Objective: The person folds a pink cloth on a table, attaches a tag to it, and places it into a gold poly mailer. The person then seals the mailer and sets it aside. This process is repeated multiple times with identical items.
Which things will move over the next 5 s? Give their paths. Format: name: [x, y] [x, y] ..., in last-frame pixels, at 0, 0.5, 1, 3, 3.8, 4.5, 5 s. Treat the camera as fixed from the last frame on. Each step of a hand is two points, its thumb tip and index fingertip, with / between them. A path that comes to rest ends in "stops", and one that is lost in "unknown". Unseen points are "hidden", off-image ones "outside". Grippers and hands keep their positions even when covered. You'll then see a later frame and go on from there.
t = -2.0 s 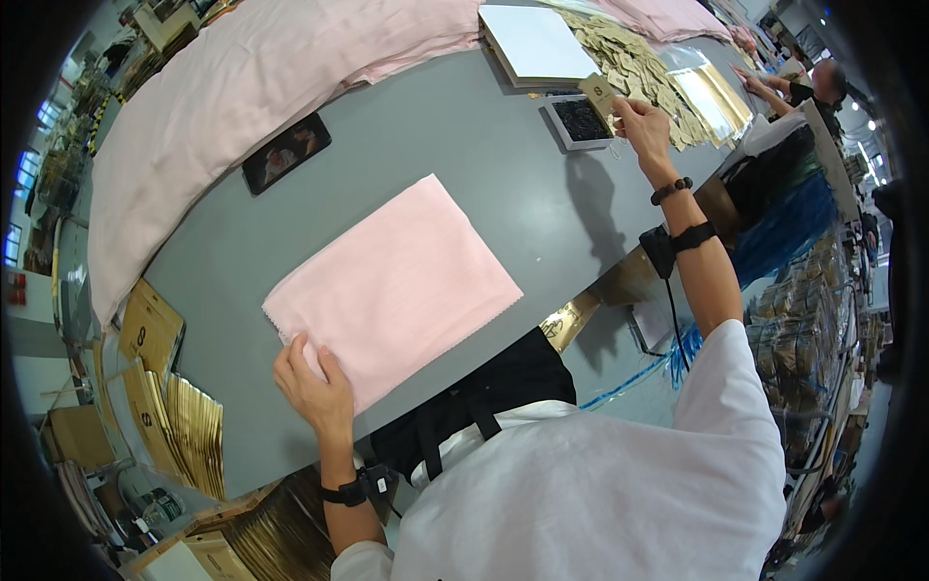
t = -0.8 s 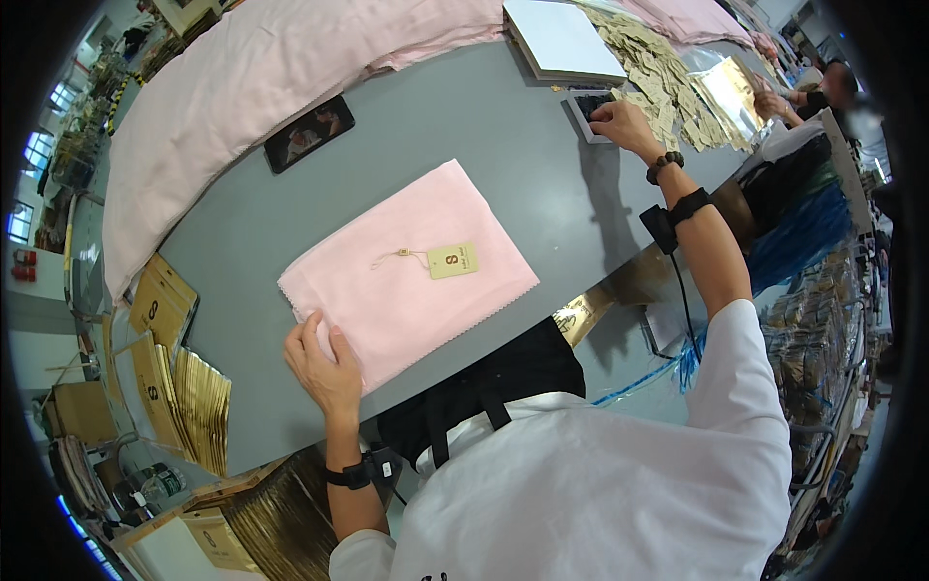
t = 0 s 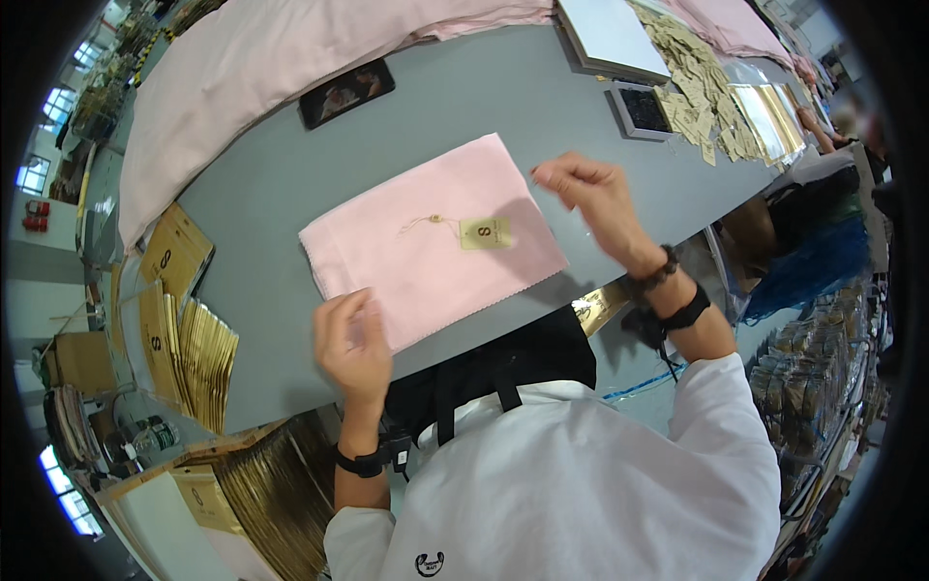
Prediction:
pink cloth: [431, 244] [431, 244] [431, 244] [412, 246] [412, 249] stops
small black safety pin: hidden [447, 281] [450, 306] [376, 329] [373, 341] stops
left hand: [370, 305]/[365, 293] [448, 291]/[445, 292] [444, 304]/[440, 309] [362, 351]/[358, 343] [364, 353]/[361, 341] [369, 343]/[361, 341] [366, 345]/[367, 342]
right hand: [544, 179]/[535, 184] [458, 288]/[451, 276] [461, 312]/[461, 301] [394, 317]/[389, 315] [392, 333]/[388, 328] [387, 336]/[381, 337] [377, 341]/[370, 332]

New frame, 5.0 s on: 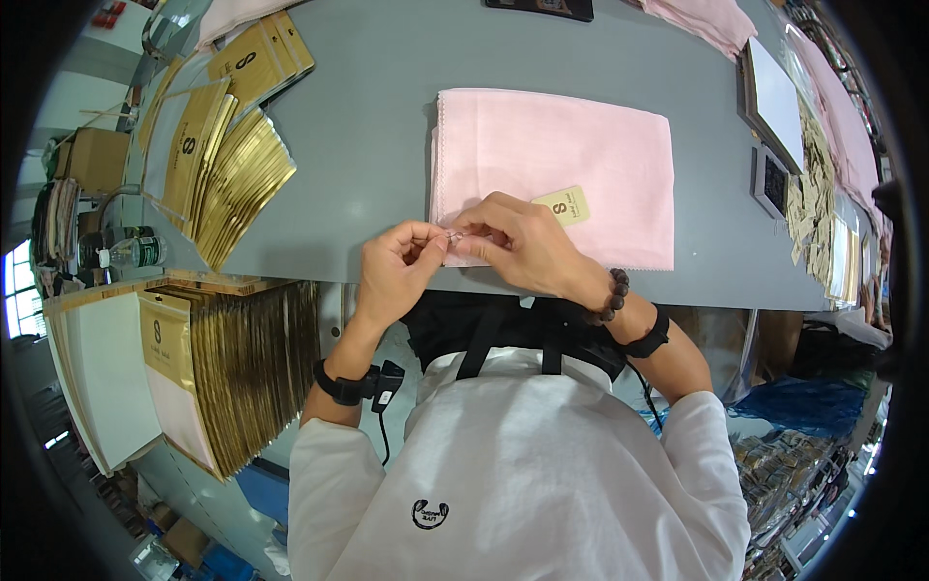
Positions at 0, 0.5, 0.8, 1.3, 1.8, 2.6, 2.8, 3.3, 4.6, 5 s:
pink cloth: [555, 171] [555, 172] [555, 171] [548, 174] [613, 155] [628, 149] [628, 149] [628, 149] [589, 255] [578, 242]
gold hang tag with string: [560, 206] [560, 206] [560, 206] [560, 206] [560, 206] [560, 206] [560, 206] hidden [539, 254] [531, 233]
gold poly mailer with clear window: hidden hidden hidden hidden [187, 156] [323, 138] [335, 141] [345, 127] [434, 96] [415, 96]
left hand: [444, 241]/[444, 238] [444, 247]/[447, 248] [443, 244]/[444, 246] [404, 244]/[400, 244] [188, 194]/[185, 194] [386, 203]/[386, 201] [408, 203]/[407, 201] [398, 222]/[393, 212] [466, 188]/[465, 176] [444, 201]/[435, 189]
right hand: [466, 243]/[463, 230] [467, 248]/[464, 234] [466, 250]/[460, 234] [462, 270]/[452, 257] [528, 219]/[524, 203] [429, 228]/[420, 197] [438, 213]/[435, 195] [466, 129]/[466, 111] [494, 192]/[491, 170] [470, 192]/[471, 166]

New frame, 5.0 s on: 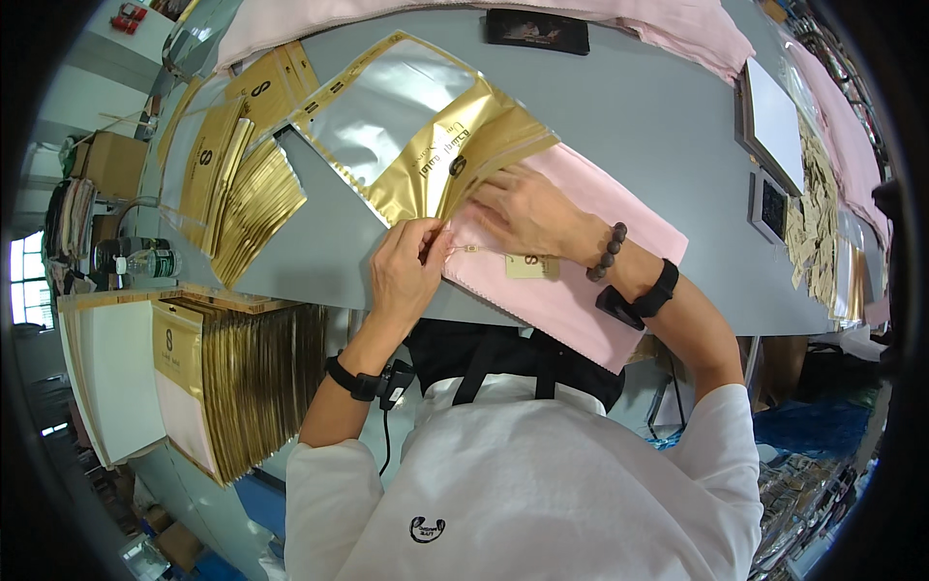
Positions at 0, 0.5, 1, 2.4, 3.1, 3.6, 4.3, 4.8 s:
pink cloth: [566, 276] [555, 266] [568, 281] [512, 286] [508, 262] [527, 263] [516, 271] [487, 248]
gold hang tag with string: [531, 264] [523, 248] [526, 269] [488, 250] [466, 235] [486, 238] [479, 237] [472, 177]
gold poly mailer with clear window: [418, 134] [405, 136] [397, 165] [416, 149] [367, 168] [407, 145] [433, 146] [433, 146]
left hand: [444, 234]/[436, 223] [431, 230]/[427, 224] [474, 155]/[472, 129] [459, 252]/[453, 245] [450, 252]/[443, 248] [450, 247]/[467, 224] [430, 301]/[429, 299] [476, 277]/[468, 252]
right hand: [469, 226]/[471, 200] [445, 224]/[448, 189] [451, 242]/[439, 199] [493, 204]/[490, 180] [437, 192]/[437, 169] [595, 261]/[595, 229] [581, 320]/[553, 304] [553, 304]/[514, 284]

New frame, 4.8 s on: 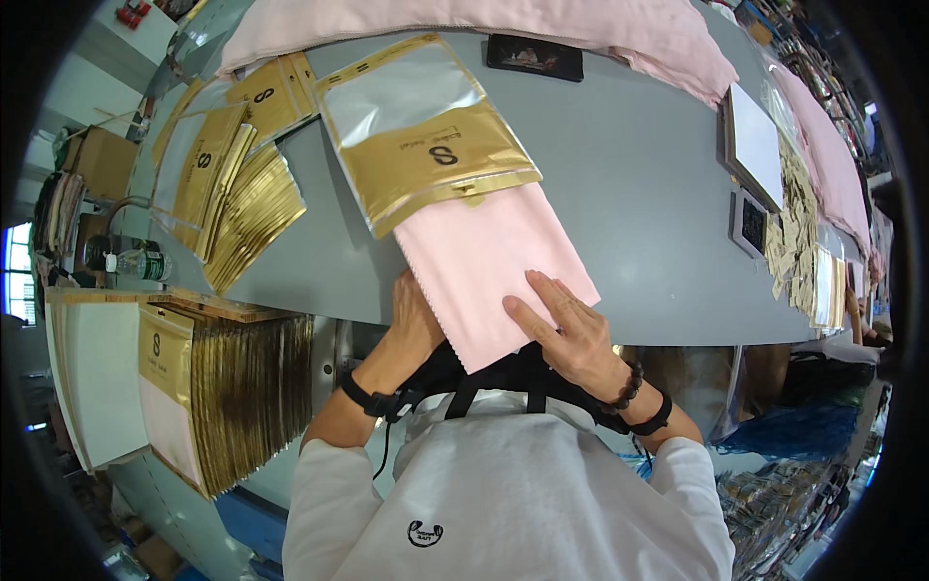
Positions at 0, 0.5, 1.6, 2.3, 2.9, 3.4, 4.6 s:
pink cloth: [486, 261] [457, 252] [447, 224] [474, 196] hidden hidden hidden
gold hang tag with string: [470, 195] hidden [460, 175] [464, 153] hidden hidden hidden
gold poly mailer with clear window: [421, 134] [424, 157] [444, 242] [479, 227] [406, 299] [162, 396] [164, 318]
left hand: [470, 292]/[463, 267] [487, 269]/[479, 240] [485, 362]/[484, 357] [441, 344]/[448, 353] [394, 280]/[391, 265] [166, 436]/[175, 420] [376, 138]/[394, 164]
right hand: [546, 317]/[511, 296] [511, 271]/[480, 239] [497, 363]/[509, 382] [570, 268]/[566, 262] [541, 373]/[537, 342] [564, 325]/[562, 314] [628, 55]/[632, 49]

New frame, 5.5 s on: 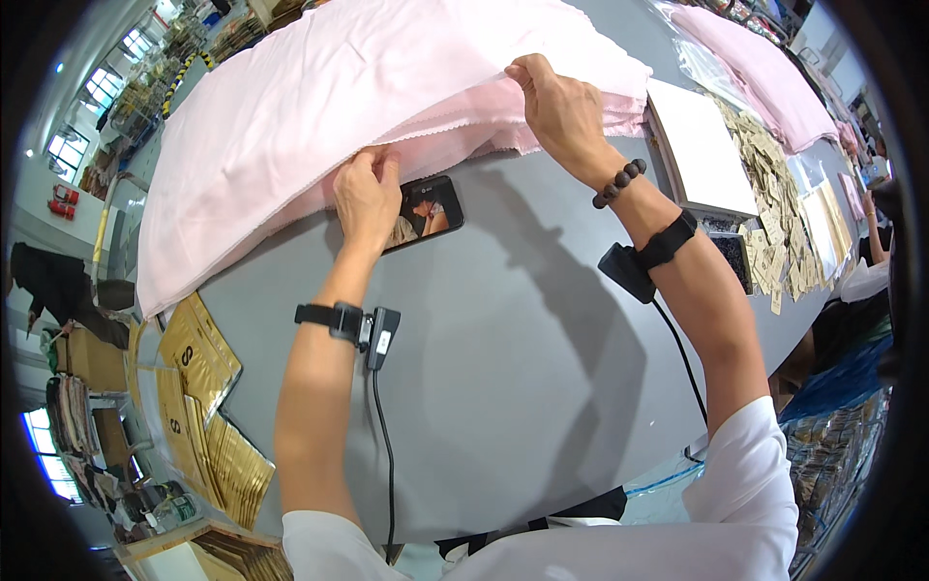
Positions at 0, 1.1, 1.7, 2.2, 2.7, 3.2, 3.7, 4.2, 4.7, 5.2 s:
pink cloth: [370, 80] [380, 74] [380, 68] [407, 46] [353, 93] [309, 182] [283, 269] [334, 260] outside [441, 445]
left hand: [394, 152]/[379, 149] [403, 148]/[389, 140] [415, 149]/[401, 147] [265, 125]/[289, 120] [196, 163]/[207, 163] [163, 262]/[165, 259] [146, 321]/[153, 326] [391, 342]/[403, 317] [199, 409]/[185, 387] [41, 334]/[46, 305]
right hand: [516, 80]/[522, 75] [473, 119]/[473, 94] [456, 106]/[454, 92] [600, 69]/[587, 46] [699, 160]/[682, 141] [832, 240]/[828, 221] [772, 221]/[768, 204] [423, 332]/[353, 316] unknown

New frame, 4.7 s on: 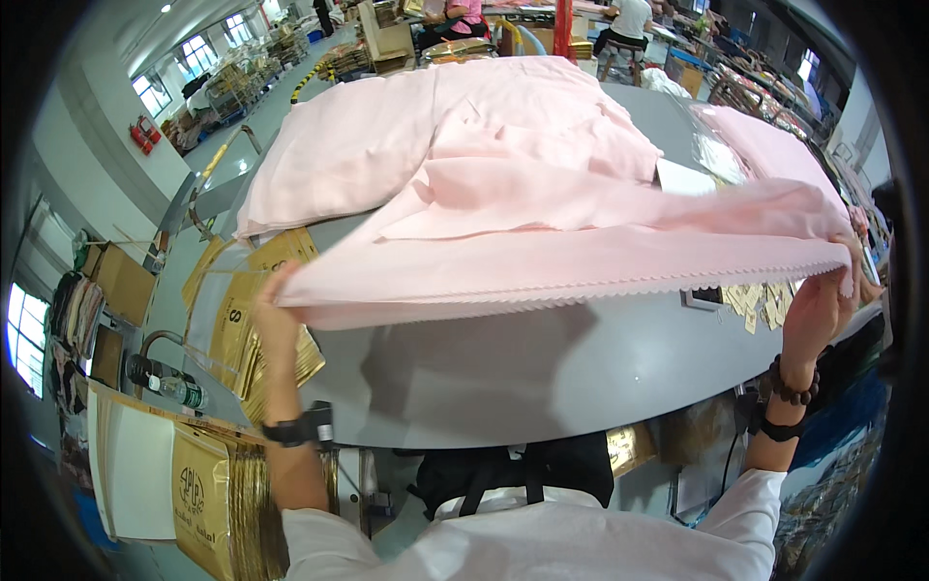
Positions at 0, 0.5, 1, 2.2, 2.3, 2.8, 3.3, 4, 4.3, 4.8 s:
pink cloth: [544, 218] [500, 297] [566, 404] [486, 339] [500, 331] [503, 382] [515, 324] [497, 368] stops
left hand: [295, 284]/[293, 264] [211, 153]/[225, 142] [114, 347]/[115, 317] [311, 253]/[308, 248] [294, 300]/[286, 284] [325, 343]/[319, 336] [316, 257]/[304, 249] [341, 397]/[325, 385] [323, 389]/[320, 389] [337, 406]/[326, 390]
right hand: [833, 252]/[828, 230] [727, 110]/[717, 101] [871, 308]/[864, 279] [637, 217]/[638, 213] [659, 260]/[663, 252] [638, 303]/[644, 290] [656, 217]/[662, 206] [624, 337]/[623, 306] stops

